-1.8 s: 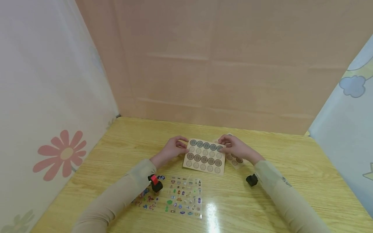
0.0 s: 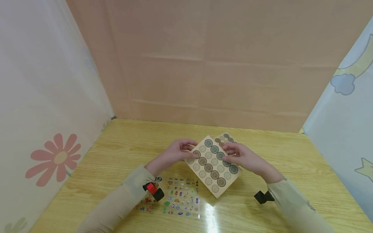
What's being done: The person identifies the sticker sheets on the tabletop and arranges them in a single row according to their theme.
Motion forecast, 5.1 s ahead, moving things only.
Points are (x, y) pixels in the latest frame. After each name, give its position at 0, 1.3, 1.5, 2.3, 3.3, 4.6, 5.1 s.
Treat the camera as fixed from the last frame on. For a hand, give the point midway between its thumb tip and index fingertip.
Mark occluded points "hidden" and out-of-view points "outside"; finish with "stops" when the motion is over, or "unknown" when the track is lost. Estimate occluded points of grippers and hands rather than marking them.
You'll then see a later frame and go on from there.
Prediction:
tan sheet of round stickers: (212, 165) (222, 189) (223, 194) stops
left hand: (201, 152) (208, 180) (209, 182) (211, 183) (210, 182) (209, 180) (207, 179)
right hand: (224, 157) (241, 184) (241, 190) (242, 193) stops

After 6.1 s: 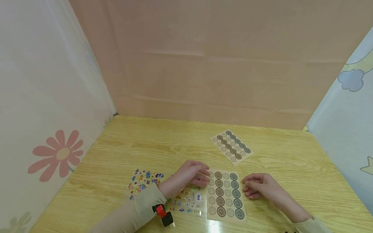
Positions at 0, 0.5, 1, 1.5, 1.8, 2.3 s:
left hand: (211, 169) (210, 165) (211, 157) (211, 144) (210, 137) (211, 131)
right hand: (247, 185) (248, 182) (250, 175) (257, 163) (262, 157) (267, 151)

